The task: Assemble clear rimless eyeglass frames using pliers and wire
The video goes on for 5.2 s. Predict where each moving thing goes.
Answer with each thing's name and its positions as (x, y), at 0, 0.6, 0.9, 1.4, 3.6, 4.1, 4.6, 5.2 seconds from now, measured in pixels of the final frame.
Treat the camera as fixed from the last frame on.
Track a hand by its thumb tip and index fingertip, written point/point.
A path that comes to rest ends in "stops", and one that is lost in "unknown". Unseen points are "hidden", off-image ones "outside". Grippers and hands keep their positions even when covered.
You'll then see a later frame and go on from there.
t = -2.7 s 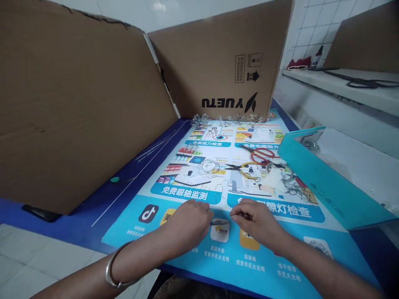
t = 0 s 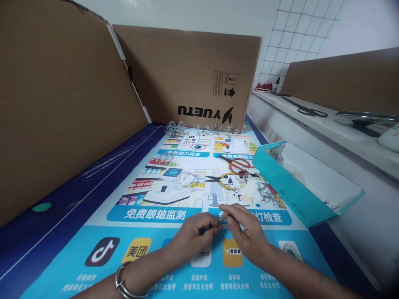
thin silver wire piece: (222, 221) (214, 229) (212, 222) (209, 217) hidden hidden hidden hidden
left hand: (215, 228)/(219, 234) (215, 231)/(213, 241) (203, 216)/(211, 217) (201, 211)/(206, 209) unknown
right hand: (230, 220)/(219, 208) (217, 229)/(214, 231) (222, 223)/(218, 224) (217, 228)/(215, 228) (287, 221)/(278, 216) (288, 224)/(278, 214) (280, 236)/(270, 221) (205, 210)/(199, 200)

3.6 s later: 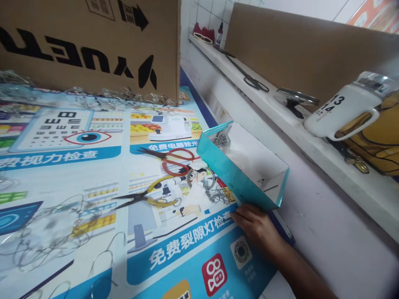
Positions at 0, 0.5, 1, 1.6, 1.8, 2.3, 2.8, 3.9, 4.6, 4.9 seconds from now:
yellow-handled needle-nose pliers: (148, 195) (148, 195) (148, 195) (148, 195) (148, 195) (148, 195) (148, 195) (147, 196) (145, 212) (120, 239)
right hand: (238, 222)/(229, 217) (239, 224)/(229, 215) (232, 243)/(222, 232) (111, 285)/(92, 273) (102, 284)/(85, 264) (112, 292)/(85, 289) outside (149, 205)/(150, 188) (137, 222)/(146, 210) (111, 252)/(122, 235)

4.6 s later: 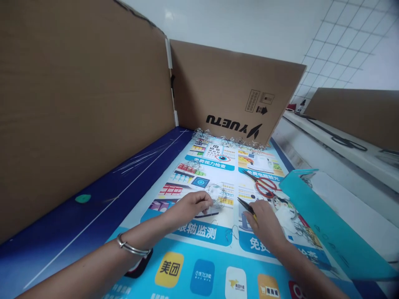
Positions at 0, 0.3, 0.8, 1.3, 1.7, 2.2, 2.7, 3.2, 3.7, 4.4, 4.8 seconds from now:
yellow-handled needle-nose pliers: (251, 209) (240, 216) (238, 214) (238, 218) (242, 217) (244, 220) (241, 223) (241, 222) (240, 224) stops
small bent wire eyeglass frame: (215, 203) (217, 211) (222, 208) (223, 212) (227, 212) (229, 219) (226, 221) stops
left hand: (212, 202)/(212, 208) (215, 203)/(214, 207) (223, 200)/(222, 203) (225, 202)/(225, 205) (226, 201)/(227, 206) (227, 210)/(227, 216) (226, 215)/(224, 218) (225, 214)/(223, 218) (227, 214)/(224, 216) (224, 213)/(222, 217) (224, 212)/(223, 219)
right hand: (247, 212)/(250, 209) (236, 220)/(239, 215) (236, 218)/(238, 209) (239, 221)/(238, 210) (245, 217)/(242, 209) (249, 217)/(244, 213) (247, 219)/(241, 215) (246, 220)/(241, 214) (246, 223)/(241, 216) (238, 228)/(241, 224) (237, 228)/(240, 228)

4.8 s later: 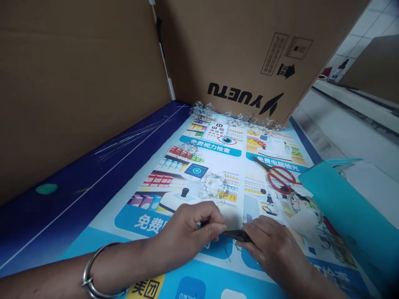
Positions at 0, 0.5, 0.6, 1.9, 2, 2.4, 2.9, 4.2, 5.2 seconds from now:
yellow-handled needle-nose pliers: (241, 236) (249, 228) (250, 229) (235, 250) stops
small bent wire eyeglass frame: (225, 230) (229, 220) (229, 222) (212, 244) (213, 244) (212, 245) (213, 248) (213, 248) (218, 240)
left hand: (222, 225)/(220, 234) (227, 220)/(231, 223) (228, 221)/(229, 224) (216, 233)/(213, 240) (217, 234)/(214, 240) (217, 235)/(212, 243) (217, 240)/(212, 248) (216, 240)/(213, 245) (212, 235)/(214, 246)
right hand: (240, 243)/(244, 240) (246, 237)/(250, 230) (247, 238)/(250, 231) (249, 251)/(238, 242) (248, 251)/(237, 240) (247, 251)/(236, 242) (248, 252)/(236, 243) (248, 251)/(238, 242) (238, 258)/(237, 243)

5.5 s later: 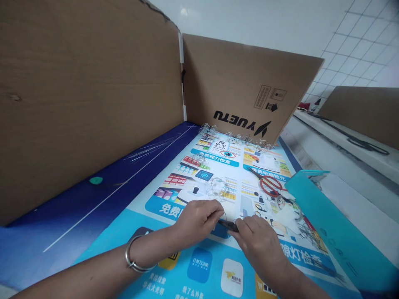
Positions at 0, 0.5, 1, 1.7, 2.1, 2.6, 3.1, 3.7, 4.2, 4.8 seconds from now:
yellow-handled needle-nose pliers: (233, 226) (233, 227) (232, 228) (242, 223) (242, 223) (242, 222) stops
small bent wire eyeglass frame: (223, 217) (224, 219) (225, 221) (224, 212) (225, 212) (226, 209) (226, 210) (192, 179) hidden hidden
left hand: (220, 212)/(222, 218) (221, 217)/(223, 220) (223, 219)/(225, 222) (222, 210)/(223, 215) (227, 208)/(225, 213) (228, 209)/(223, 214) (227, 208)/(224, 212) (191, 186)/(189, 187) (182, 189)/(185, 189) (189, 185)/(190, 186)
right hand: (233, 233)/(235, 226) (233, 234)/(237, 233) (232, 236)/(237, 234) (239, 226)/(242, 231) (238, 225)/(242, 231) (239, 224)/(242, 230) (237, 224)/(239, 228) (239, 222)/(240, 225) (238, 224)/(238, 223) (238, 223)/(238, 221)

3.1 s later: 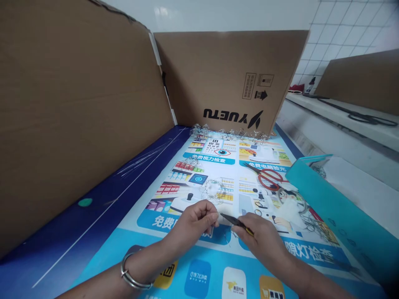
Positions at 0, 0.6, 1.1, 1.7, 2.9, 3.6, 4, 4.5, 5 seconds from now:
yellow-handled needle-nose pliers: (239, 223) (239, 221) (237, 221) (238, 221) (233, 225) (233, 227) stops
small bent wire eyeglass frame: (218, 215) (182, 185) hidden hidden hidden hidden hidden hidden hidden
small bent wire eyeglass frame: hidden hidden hidden (183, 188) (208, 221) (212, 222) stops
left hand: (219, 213)/(216, 218) (181, 194)/(179, 195) (173, 197)/(177, 197) (180, 192)/(181, 193) (206, 220)/(208, 220) (213, 217)/(211, 221) stops
right hand: (234, 228)/(238, 230) (235, 225)/(238, 227) (234, 228)/(235, 226) (234, 226)/(236, 224) (234, 230)/(235, 221) stops

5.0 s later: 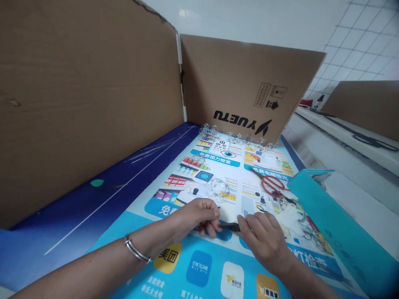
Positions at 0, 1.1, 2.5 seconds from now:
left hand: (221, 211)/(218, 218) (220, 219)/(222, 229) (222, 227)/(219, 233)
right hand: (240, 231)/(238, 219) (235, 239)/(242, 238) (239, 236)/(237, 225)

